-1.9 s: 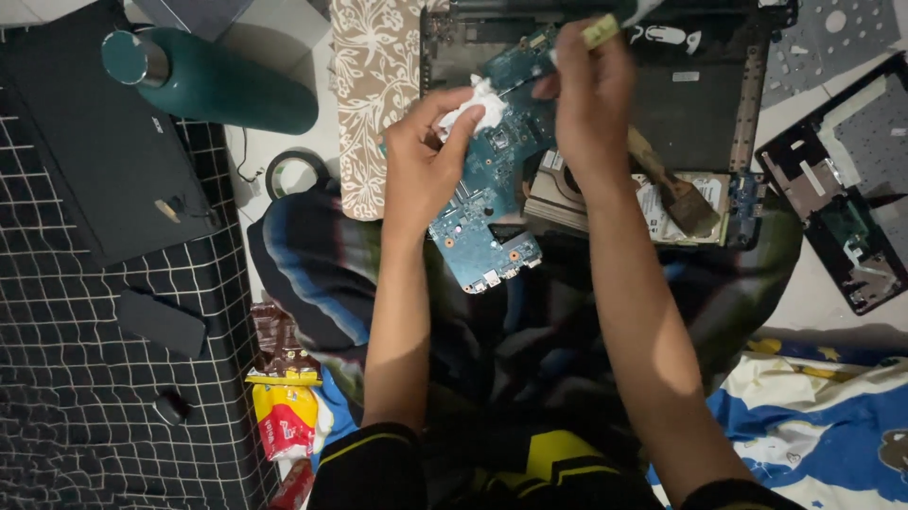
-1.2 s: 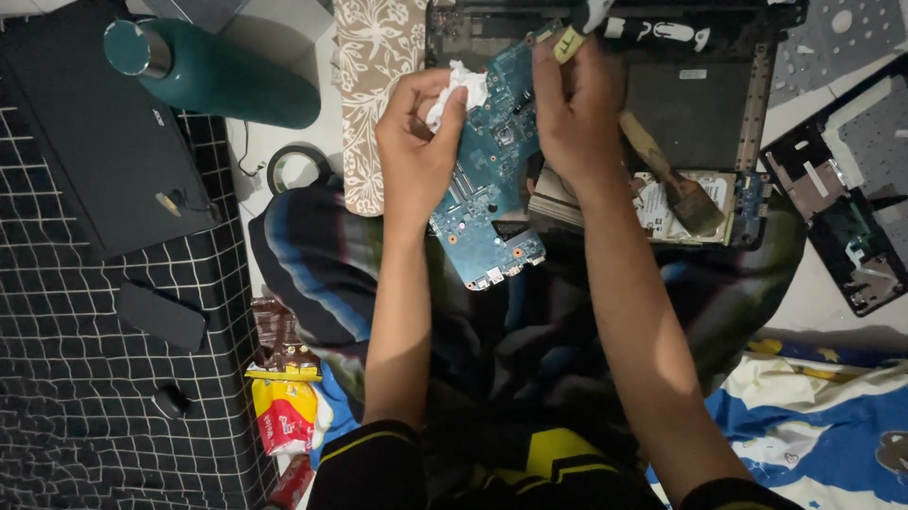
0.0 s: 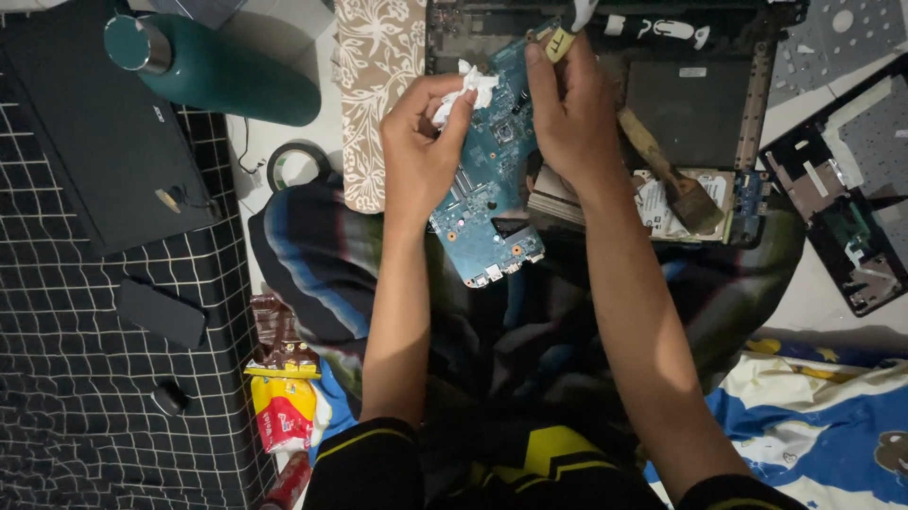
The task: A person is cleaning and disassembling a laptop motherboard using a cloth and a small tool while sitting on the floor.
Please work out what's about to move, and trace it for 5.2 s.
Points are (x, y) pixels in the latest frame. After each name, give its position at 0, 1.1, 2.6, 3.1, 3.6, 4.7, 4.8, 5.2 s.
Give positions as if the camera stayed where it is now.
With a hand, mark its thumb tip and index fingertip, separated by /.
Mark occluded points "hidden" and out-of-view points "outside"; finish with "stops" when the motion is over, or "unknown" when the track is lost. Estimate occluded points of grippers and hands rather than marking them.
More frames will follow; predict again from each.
blue laptop motherboard: (492, 153) (493, 153) (502, 152) (497, 153) (495, 154) (509, 166) (507, 156) (497, 149)
crumpled white tissue: (468, 93) (470, 94) (506, 100) (475, 97) (475, 99) (514, 137) (502, 115) (470, 95)
small screwdriver with yellow label: (556, 50) (562, 47) (619, 32) (570, 47) (569, 47) (607, 35) (611, 35) (563, 44)
left hand: (467, 98)/(470, 86) (470, 98)/(473, 87) (503, 109)/(507, 87) (476, 97)/(481, 85) (476, 96)/(484, 89) (518, 138)/(513, 127) (498, 113)/(500, 105) (457, 101)/(460, 101)
right hand: (532, 56)/(528, 63) (538, 54)/(531, 57) (603, 40)/(593, 18) (546, 48)/(543, 65) (543, 50)/(540, 63) (586, 40)/(586, 4) (590, 39)/(581, 14) (534, 50)/(535, 68)

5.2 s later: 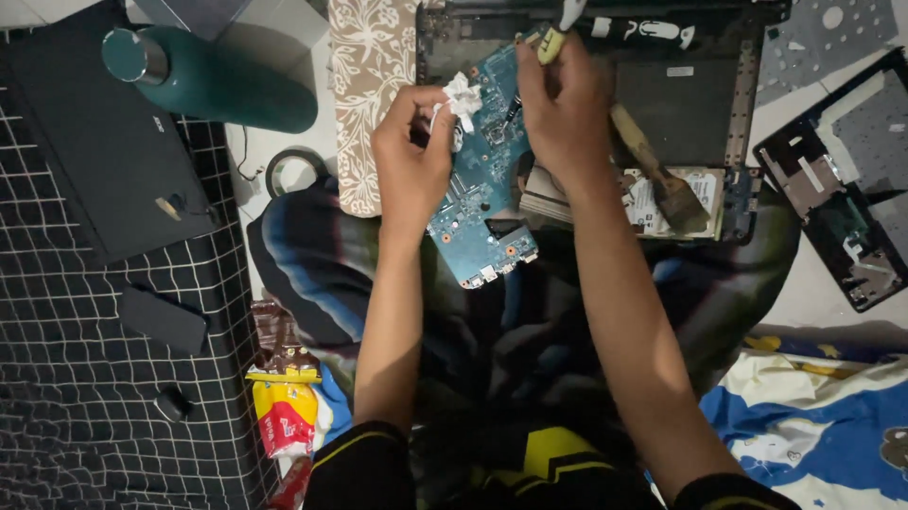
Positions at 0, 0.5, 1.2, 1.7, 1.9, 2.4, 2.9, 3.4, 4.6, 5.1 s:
crumpled white tissue: (460, 101) (458, 104) (459, 104) (495, 133) (499, 137) (499, 160) (456, 119) (451, 116) (457, 107) (445, 113)
small screwdriver with yellow label: (549, 50) (545, 54) (545, 54) (571, 46) (576, 44) (578, 44) (543, 57) stops
left hand: (447, 107)/(450, 107) (448, 110)/(450, 110) (447, 110)/(450, 110) (494, 138)/(494, 126) (507, 140)/(505, 128) (502, 164)/(511, 165) (454, 124)/(461, 84) (448, 123)/(465, 109) (447, 127)/(450, 125) (435, 112)/(460, 103)
right hand: (521, 55)/(523, 73) (519, 57)/(519, 73) (519, 58)/(515, 71) (546, 52)/(536, 53) (548, 50)/(541, 51) (549, 47)/(542, 50) (519, 63)/(514, 68) stops

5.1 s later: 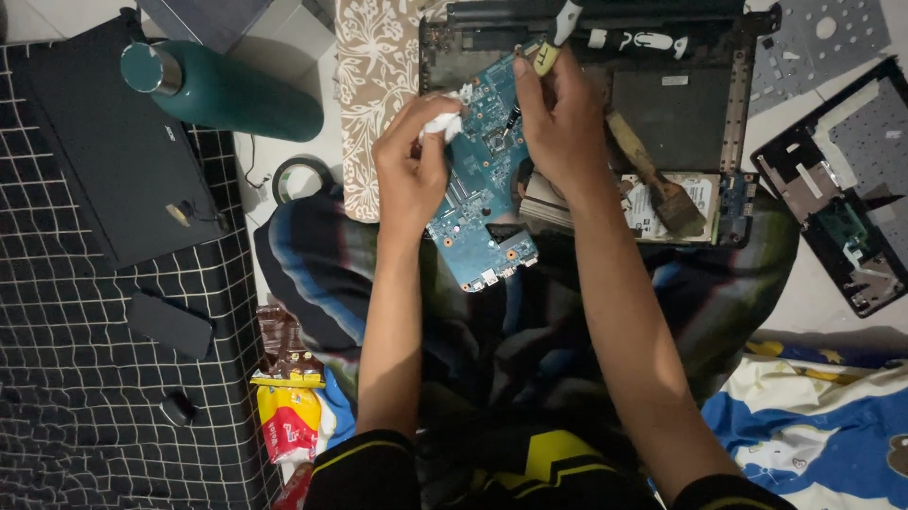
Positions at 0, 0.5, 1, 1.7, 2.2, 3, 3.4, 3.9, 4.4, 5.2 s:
crumpled white tissue: (447, 118) (451, 120) (496, 147) (515, 132) (499, 106) (471, 109) stops
small screwdriver with yellow label: (545, 61) (546, 61) (571, 54) (594, 45) (597, 45) (542, 62) (543, 62) (546, 62) (540, 65) (536, 66)
left hand: (437, 117)/(462, 108) (467, 119)/(473, 115) (504, 164)/(488, 114) (511, 147)/(513, 142) (494, 113)/(490, 109) (470, 117)/(473, 100) stops
right hand: (518, 68)/(517, 77) (520, 66)/(519, 75) (544, 54)/(533, 62) (569, 48)/(558, 50) (574, 48)/(562, 43) (516, 67)/(518, 83) (517, 68)/(518, 76) (520, 71)/(519, 74) (517, 76)/(516, 85) (515, 76)/(515, 88)

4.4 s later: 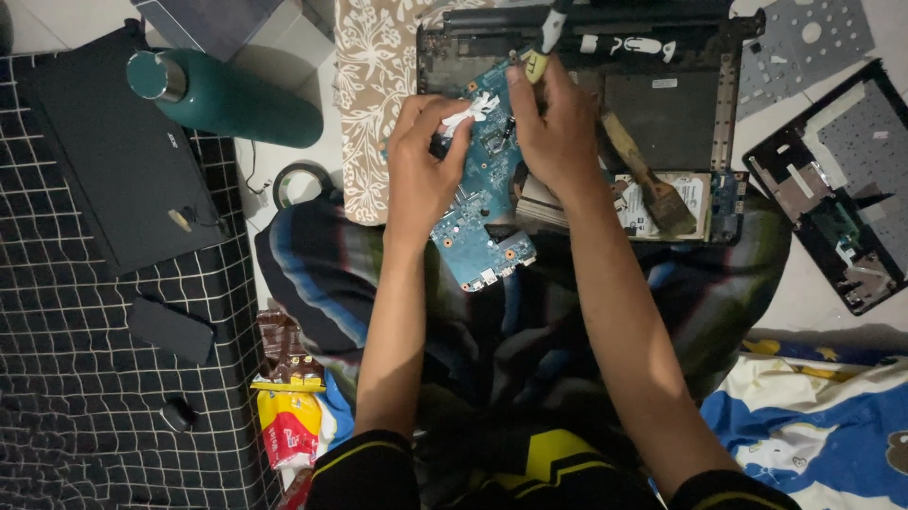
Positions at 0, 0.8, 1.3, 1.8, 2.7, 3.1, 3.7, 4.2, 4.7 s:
crumpled white tissue: (471, 113) (472, 113) (473, 114) (474, 114) (515, 153) (462, 109) (467, 111) stops
small screwdriver with yellow label: (535, 68) (531, 69) (530, 70) (533, 68) (576, 53) (537, 67) (534, 69) stops
left hand: (468, 119)/(471, 105) (469, 120)/(472, 104) (469, 119)/(472, 105) (472, 122)/(473, 108) (513, 164)/(518, 154) (459, 118)/(461, 103) stops
right hand: (513, 78)/(512, 87) (511, 78)/(512, 90) (509, 79)/(510, 93) (511, 77)/(513, 93) (553, 55)/(544, 69) (512, 73)/(515, 92) (511, 77)/(512, 90) stops

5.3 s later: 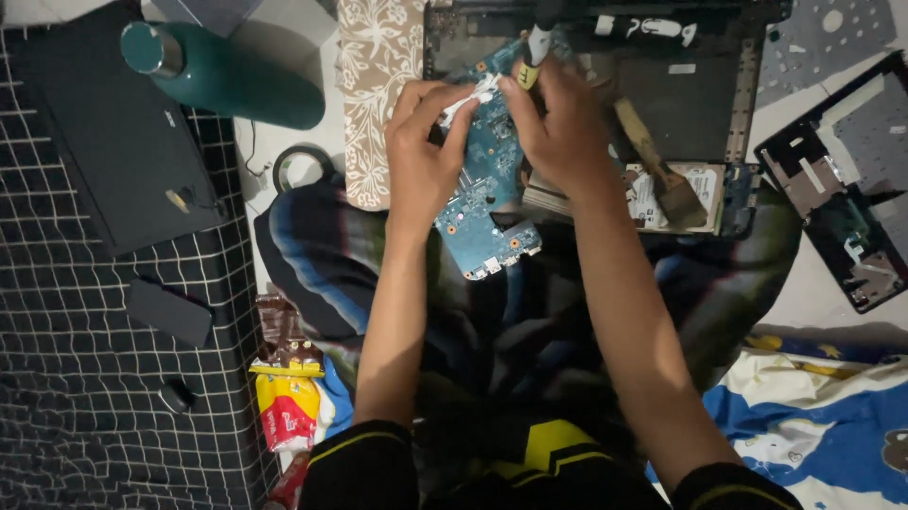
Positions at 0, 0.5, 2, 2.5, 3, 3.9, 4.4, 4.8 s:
crumpled white tissue: (475, 96) (476, 96) (469, 109) (491, 102) (491, 102) (491, 102) (491, 102) (503, 113)
small screwdriver with yellow label: (526, 74) (529, 78) (536, 60) (572, 63) (562, 51) (564, 49) (575, 38) (578, 48)
left hand: (471, 102)/(476, 87) (474, 104)/(475, 87) (481, 117)/(468, 95) (184, 277)/(142, 289) (231, 308)/(165, 340) (223, 319)/(172, 337) (359, 189)/(352, 170) (509, 136)/(512, 103)
right hand: (508, 83)/(515, 91) (507, 89)/(512, 96) (520, 70)/(524, 86) (554, 71)/(557, 75) (543, 62)/(544, 58) (539, 65)/(547, 60) (557, 45)/(558, 56) (558, 52)/(557, 72)

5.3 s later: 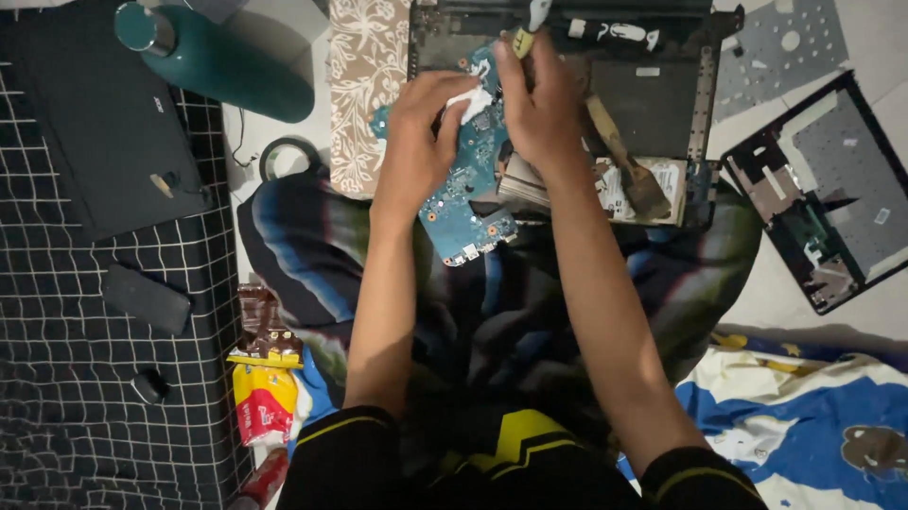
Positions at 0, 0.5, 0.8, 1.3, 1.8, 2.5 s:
crumpled white tissue: (472, 96) (492, 119) (482, 94) (449, 90) (413, 126) hidden
small screwdriver with yellow label: (522, 44) (555, 36) (582, 37) (547, 45) (521, 57) (575, 51)
left hand: (468, 99)/(482, 80) (501, 135)/(499, 114) (486, 101)/(483, 88) (447, 90)/(456, 78) (394, 105)/(420, 128) (426, 81)/(453, 88)
right hand: (503, 54)/(496, 50) (538, 44)/(529, 15) (565, 43)/(565, 1) (525, 47)/(514, 31) (496, 63)/(500, 75) (583, 33)/(571, 28)

